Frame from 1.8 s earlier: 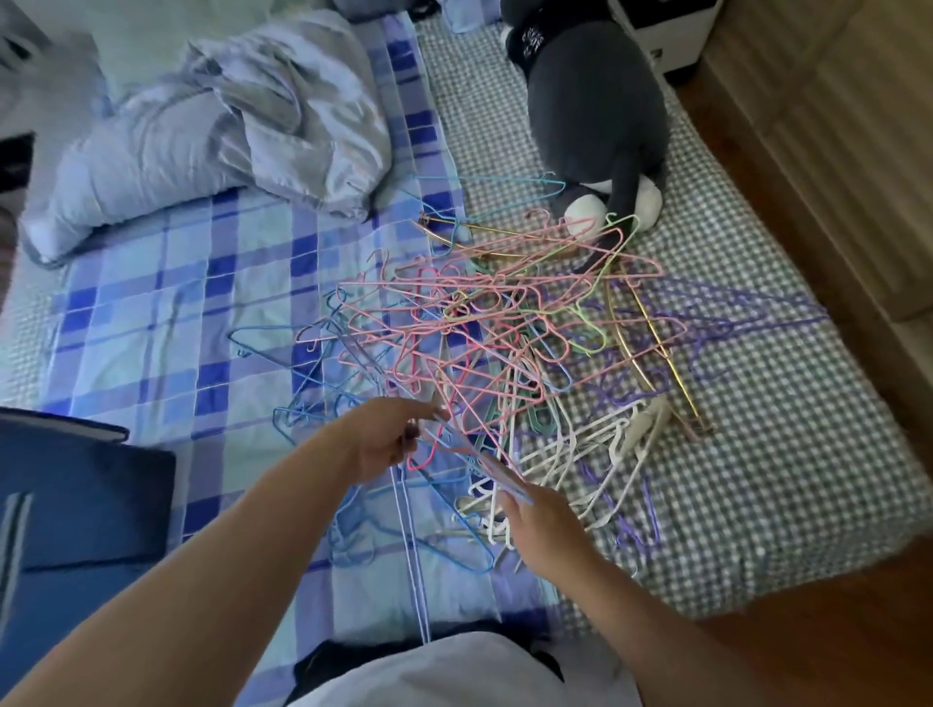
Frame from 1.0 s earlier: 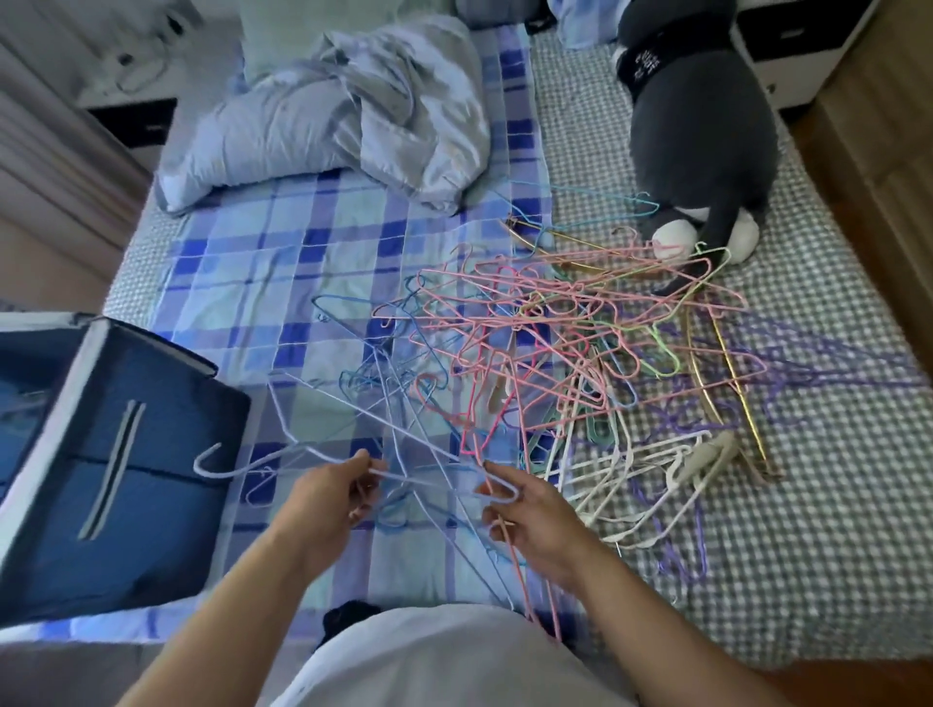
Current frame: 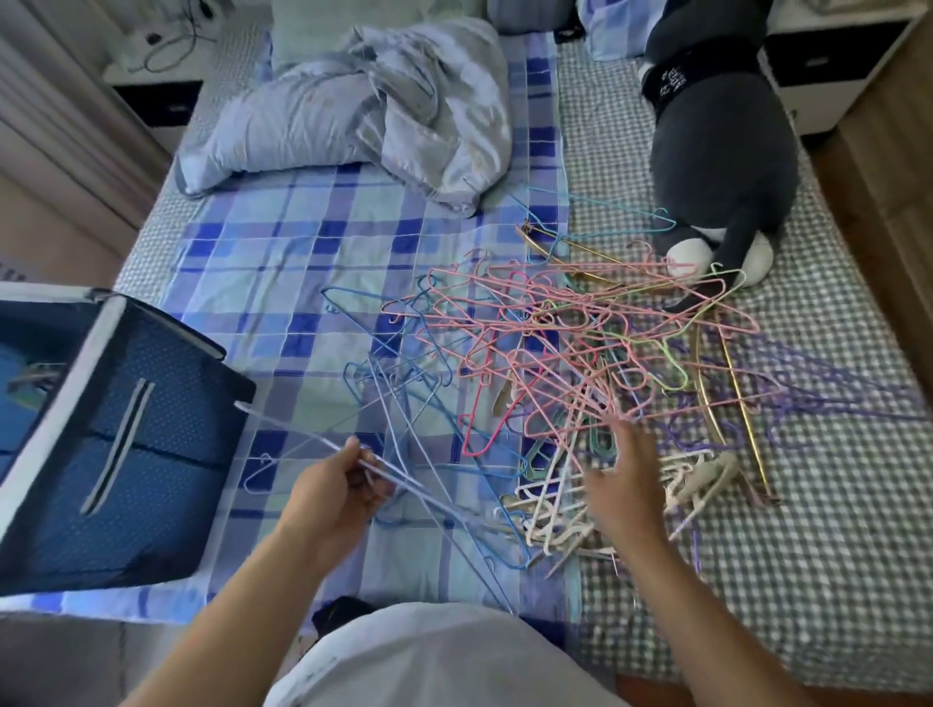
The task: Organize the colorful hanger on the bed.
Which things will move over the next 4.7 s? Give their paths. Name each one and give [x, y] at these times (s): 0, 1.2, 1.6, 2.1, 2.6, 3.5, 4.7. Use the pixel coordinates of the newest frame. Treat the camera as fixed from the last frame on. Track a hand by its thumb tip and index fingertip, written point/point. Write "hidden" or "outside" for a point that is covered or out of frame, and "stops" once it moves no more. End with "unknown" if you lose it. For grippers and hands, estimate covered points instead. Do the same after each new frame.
bunch of pastel wire hangers: [430, 488] [128, 582] [259, 461] [194, 448] [174, 426] [200, 400] [201, 472]
lavender wire hanger: [364, 464] [444, 318] [457, 374] [355, 393] [193, 311] [192, 386] hidden
pink wire hanger: [605, 466] [563, 506] [563, 506] [563, 506] [566, 507] [572, 508] [519, 465]
left hand: [358, 446]/[368, 459] [204, 400]/[225, 381] [246, 340]/[282, 335] [168, 297]/[195, 292] [84, 214]/[105, 205] [188, 352]/[210, 346] [157, 426]/[183, 422]
right hand: [597, 471]/[608, 419] [494, 318]/[468, 304] [504, 383]/[485, 356] [385, 433]/[371, 393] [223, 446]/[201, 414] [531, 537]/[525, 495] [526, 436]/[528, 424]

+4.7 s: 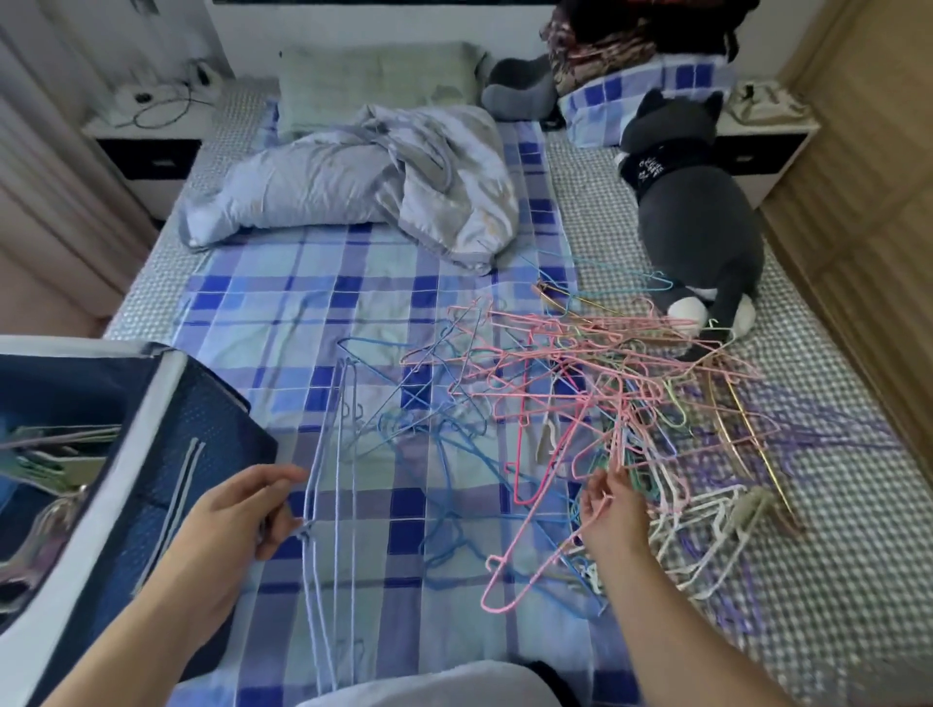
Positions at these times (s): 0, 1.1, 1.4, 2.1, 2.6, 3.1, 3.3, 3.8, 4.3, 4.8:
bunch of pastel wire hangers: [329, 532] [355, 513] [350, 503] [287, 582] [296, 552] [289, 557] [287, 553] [386, 538] [459, 560] [479, 523]
pink wire hanger: [569, 510] [574, 472] [437, 503] [311, 586] [325, 586] [312, 581] [319, 579] [429, 534] [465, 561] [449, 536]
pale blue wire hanger: [415, 401] [415, 401] [415, 401] [415, 401] [380, 406] [419, 439] [456, 509] [394, 602] hidden hidden
left hand: [282, 485]/[308, 479] [323, 470]/[345, 459] [342, 410]/[357, 396] [251, 540]/[274, 523] [263, 543]/[282, 519] [261, 546]/[281, 521] [264, 538]/[284, 512] [363, 448]/[372, 412] [436, 466]/[453, 450] [434, 485]/[451, 464]
right hand: [603, 478]/[605, 466] [556, 406]/[555, 415] [387, 472]/[369, 429] [509, 536]/[504, 545] [420, 419]/[421, 423] [456, 431]/[451, 431] [474, 473]/[473, 455] [429, 523]/[400, 495] [573, 565]/[563, 575] [688, 439]/[683, 431]

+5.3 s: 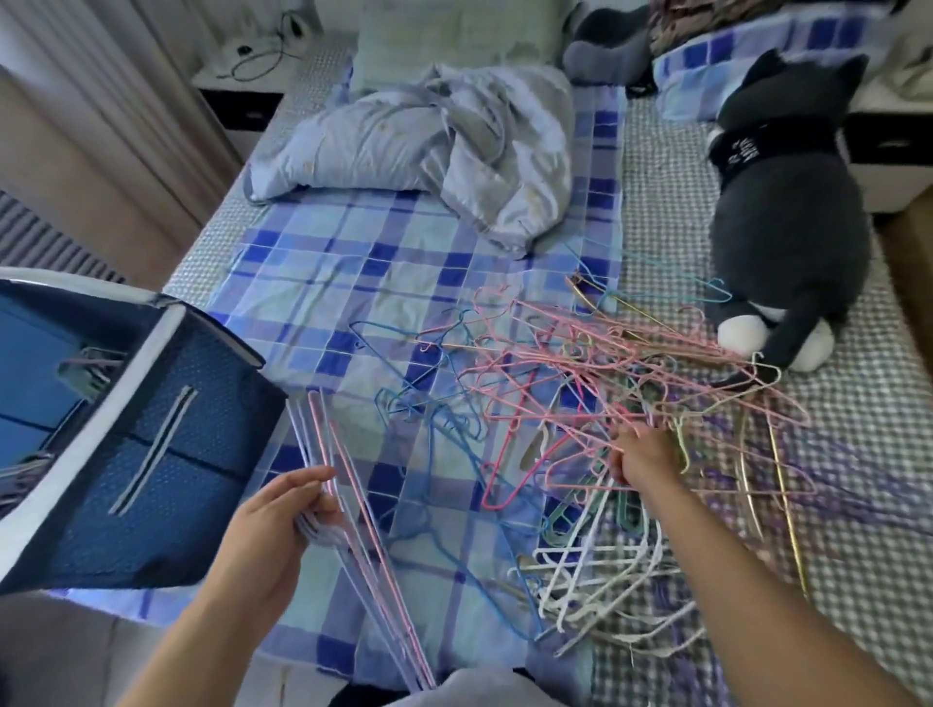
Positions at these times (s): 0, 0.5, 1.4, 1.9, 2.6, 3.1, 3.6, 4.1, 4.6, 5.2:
bunch of pastel wire hangers: [362, 539] [329, 494] [289, 545] [267, 493] [199, 435] [207, 523] [345, 568] [320, 529] [353, 504] [346, 479]
pink wire hanger: [372, 539] [341, 499] [301, 539] [275, 495] hidden hidden hidden hidden hidden hidden
pink wire hanger: hidden hidden [535, 399] [473, 344] [278, 477] [248, 531] [365, 577] [344, 529] [373, 507] [365, 488]
light green wire hanger: [700, 415] hidden hidden hidden hidden hidden hidden [659, 452] [665, 447] [636, 306]
left hand: [316, 492]/[336, 477] [309, 433]/[328, 427] [264, 504]/[284, 495] [253, 443]/[272, 433] [224, 330]/[253, 321] [215, 413]/[269, 397] [310, 551]/[336, 557] [298, 506]/[325, 500] [328, 477]/[350, 473] [330, 450]/[350, 448]
right hand: [629, 429]/[612, 438] [688, 616]/[667, 615] [553, 502]/[556, 457] [494, 414]/[499, 415] [427, 399]/[416, 418] [464, 411]/[483, 383] [612, 600]/[595, 596] [646, 491]/[639, 485] [622, 586]/[610, 578] [699, 519]/[683, 497]

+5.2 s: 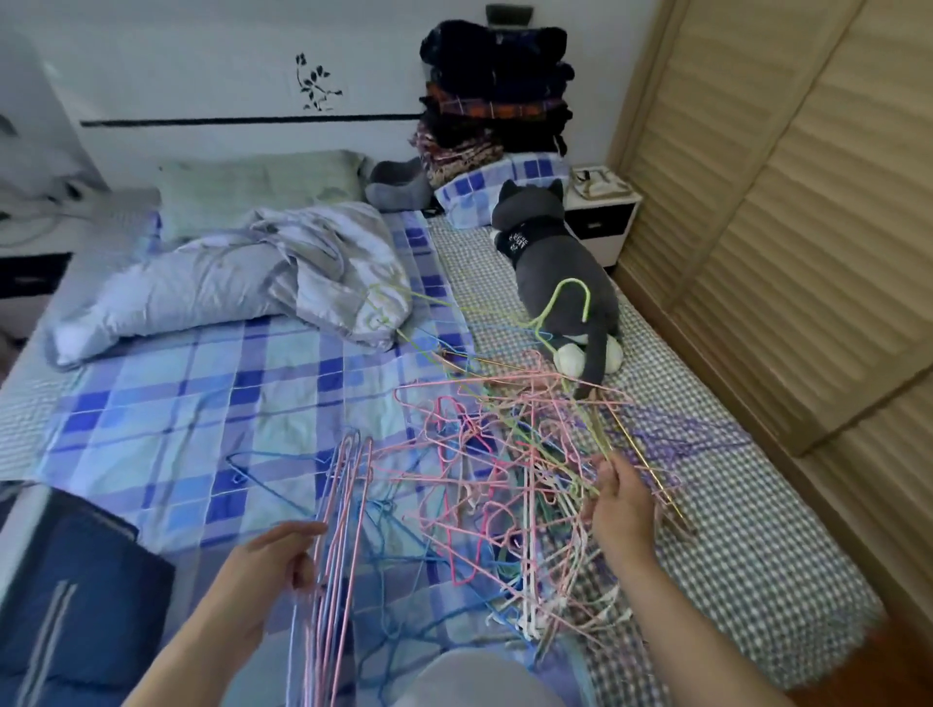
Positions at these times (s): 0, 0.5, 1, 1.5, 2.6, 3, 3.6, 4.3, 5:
bunch of pastel wire hangers: [329, 568] [224, 617] [264, 558] [282, 598] [391, 563] [344, 598] [350, 625] [282, 640] [245, 670]
light green wire hanger: [503, 350] [380, 449] [293, 567] [317, 598] [371, 504] [317, 552] [367, 607] [331, 605] [287, 643]
pink wire hanger: hidden hidden hidden hidden hidden hidden [589, 555] [518, 537] [522, 540]
left hand: [304, 547]/[324, 538] [201, 542]/[223, 528] [221, 444]/[257, 458] [313, 451]/[328, 439] [342, 455]/[335, 413] [372, 539]/[349, 464] [313, 538]/[357, 546] [277, 499]/[292, 437] [216, 576]/[247, 509]
right hand: [605, 463]/[590, 456] [535, 415]/[527, 424] [438, 438]/[434, 451] [447, 403]/[462, 390] [352, 540]/[372, 541] [368, 652]/[388, 628] [559, 561]/[566, 525] [502, 536]/[503, 555] [522, 549]/[509, 551]

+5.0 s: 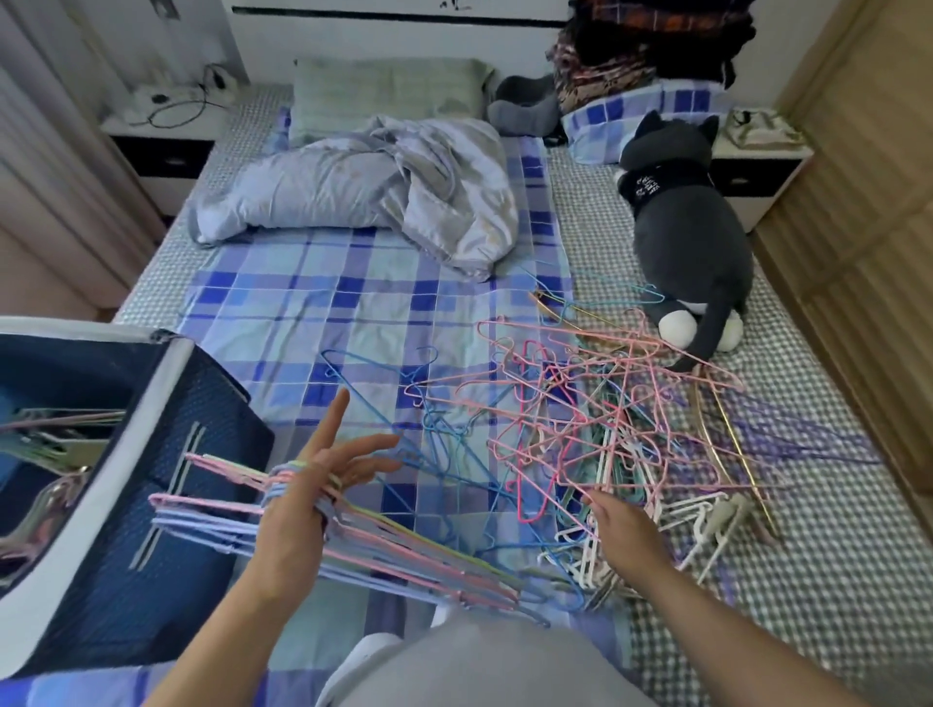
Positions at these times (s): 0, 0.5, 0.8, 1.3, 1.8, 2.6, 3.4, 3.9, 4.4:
bunch of pastel wire hangers: [350, 536] [361, 536] [356, 541] [388, 518] [399, 511] [378, 518] [408, 525] [415, 524] [409, 520]
pink wire hanger: [598, 496] [568, 458] [523, 423] [464, 485] [429, 498] [400, 509] [426, 514] hidden hidden
pink wire hanger: hidden hidden hidden hidden hidden [608, 443] [618, 460] [658, 421] [660, 444]
left hand: [332, 449]/[366, 397] [356, 433]/[375, 401] [352, 434]/[366, 404] [363, 459]/[386, 398] [441, 458]/[437, 375] [366, 469]/[410, 451] [389, 461]/[433, 452] [393, 442]/[438, 437] [395, 441]/[440, 434]
right hand: [597, 504]/[582, 502] [578, 455]/[552, 441] [537, 407]/[518, 406] [496, 485]/[470, 458] [488, 513]/[449, 479] [597, 489]/[593, 490] [600, 523]/[598, 516] [675, 505]/[682, 497] [672, 549]/[672, 527]

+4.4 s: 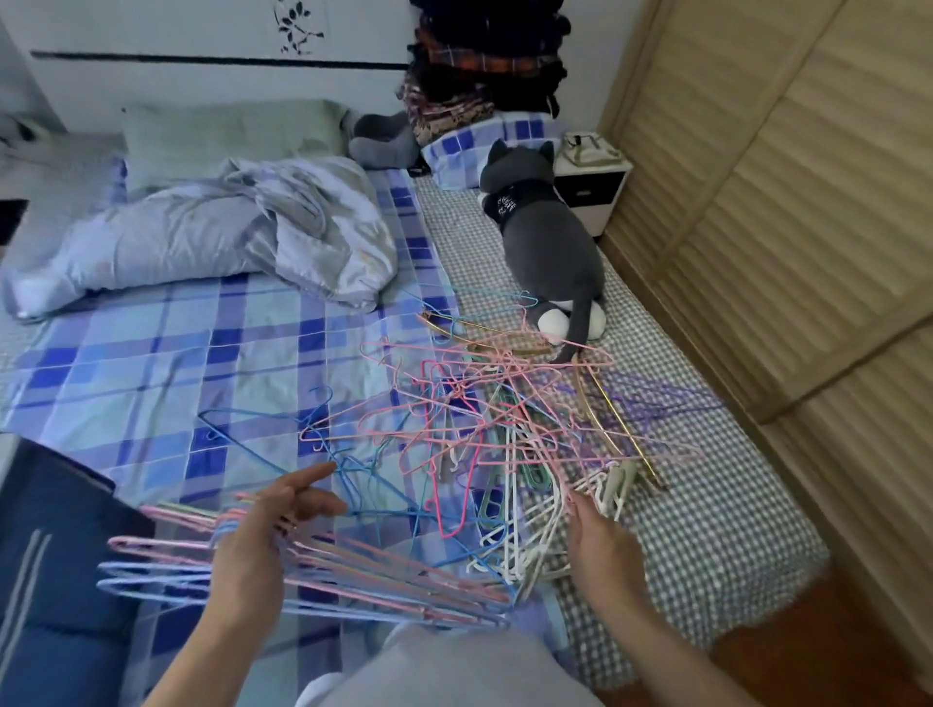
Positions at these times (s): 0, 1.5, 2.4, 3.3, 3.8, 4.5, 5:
bunch of pastel wire hangers: [309, 566] [405, 529] [326, 563] [395, 560] [448, 570] [474, 522] [434, 559]
pink wire hanger: [547, 430] [377, 423] [336, 370] [401, 532] hidden hidden hidden
pink wire hanger: hidden hidden hidden [564, 479] [552, 474] [462, 471] [448, 541]
left hand: [281, 487]/[330, 468] [219, 367]/[311, 355] [295, 440]/[301, 411] [338, 508]/[390, 496] [367, 536]/[423, 514] [448, 459]/[452, 433] [400, 484]/[421, 461]
right hand: [573, 522]/[570, 502] [495, 471]/[460, 468] [424, 402]/[408, 399] [580, 501]/[579, 502] [570, 472]/[564, 476] [525, 500]/[496, 480] [507, 560]/[474, 548]

